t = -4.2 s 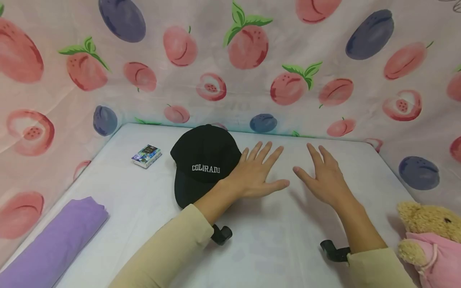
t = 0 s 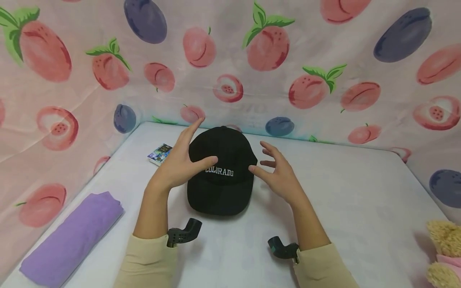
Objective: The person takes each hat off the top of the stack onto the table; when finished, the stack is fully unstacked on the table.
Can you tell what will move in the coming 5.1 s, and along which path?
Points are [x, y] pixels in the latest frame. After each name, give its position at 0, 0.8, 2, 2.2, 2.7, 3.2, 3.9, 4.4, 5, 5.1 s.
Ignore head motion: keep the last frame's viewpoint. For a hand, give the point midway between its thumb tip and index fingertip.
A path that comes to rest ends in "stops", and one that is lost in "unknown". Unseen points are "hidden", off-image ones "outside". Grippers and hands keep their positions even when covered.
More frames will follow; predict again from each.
black baseball cap with COLORADO lettering: [221, 168] [221, 168] [220, 168] [221, 167] [223, 164] [228, 161] [237, 159] [243, 158] [256, 156] [259, 155]
left hand: [212, 138] [199, 152] [199, 162] [199, 161] [199, 158] [202, 154] [210, 151] [215, 150] [226, 145] [228, 146]
right hand: [256, 154] [251, 162] [248, 164] [248, 163] [250, 160] [255, 157] [263, 154] [270, 152] [282, 149] [285, 148]

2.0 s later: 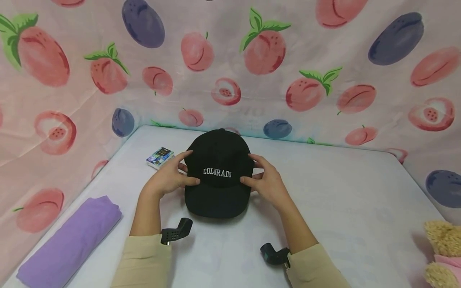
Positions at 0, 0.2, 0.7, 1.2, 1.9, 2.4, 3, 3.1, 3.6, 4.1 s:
black baseball cap with COLORADO lettering: [218, 170] [219, 170] [221, 166] [226, 164] [235, 162] [241, 161] [255, 159] [258, 159] [272, 160] [283, 163]
left hand: [198, 165] [197, 164] [197, 161] [201, 157] [208, 154] [213, 152] [224, 148] [226, 148] [238, 151] [250, 154]
right hand: [246, 166] [246, 165] [248, 162] [253, 160] [261, 156] [267, 154] [280, 151] [283, 150] [295, 151] [306, 152]

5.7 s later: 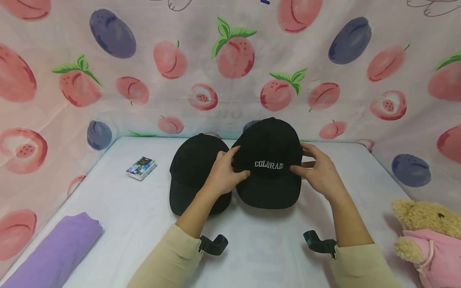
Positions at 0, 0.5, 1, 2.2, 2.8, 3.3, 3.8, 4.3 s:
black baseball cap with COLORADO lettering: [269, 162] [276, 165] [283, 167] [298, 168] [304, 166] [311, 166] [315, 166] [314, 164]
left hand: [246, 159] [254, 161] [261, 164] [276, 167] [281, 167] [288, 168] [292, 169] [292, 166]
right hand: [295, 155] [303, 157] [310, 160] [323, 159] [330, 158] [336, 158] [340, 159] [334, 157]

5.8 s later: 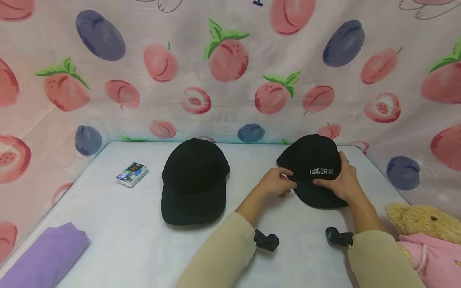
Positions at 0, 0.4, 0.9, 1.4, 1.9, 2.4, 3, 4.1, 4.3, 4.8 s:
black baseball cap with COLORADO lettering: [316, 170] [316, 169] [319, 168] [321, 167] [325, 166] [326, 166] [327, 164] [335, 161] stops
left hand: [295, 179] [300, 189] [289, 186] [276, 177] [271, 178] [261, 181] [237, 173] [187, 167] [178, 167] [172, 173]
right hand: [328, 165] [331, 164] [334, 163] [338, 163] [341, 162] [343, 162] [343, 161] [352, 157] stops

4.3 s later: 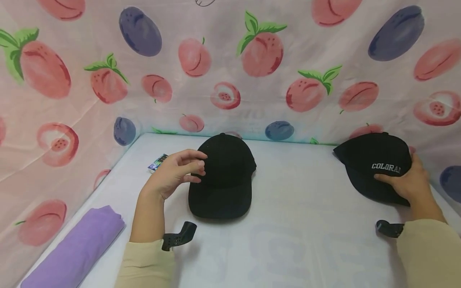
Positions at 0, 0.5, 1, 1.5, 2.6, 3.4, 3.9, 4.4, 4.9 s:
black baseball cap with COLORADO lettering: [377, 166] [377, 167] [379, 165] [381, 165] [384, 164] [386, 164] stops
left hand: [206, 162] [199, 168] [196, 168] [196, 171] stops
right hand: [397, 163] [399, 163] [400, 163] [399, 165] [403, 171] [400, 170] [390, 166] [367, 160] [348, 155]

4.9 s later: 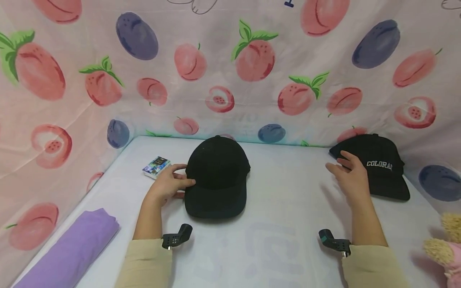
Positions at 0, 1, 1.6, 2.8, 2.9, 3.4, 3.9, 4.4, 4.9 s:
right hand: [336, 156] [311, 156] [297, 155] [265, 159] [263, 161] [250, 169] [243, 173] stops

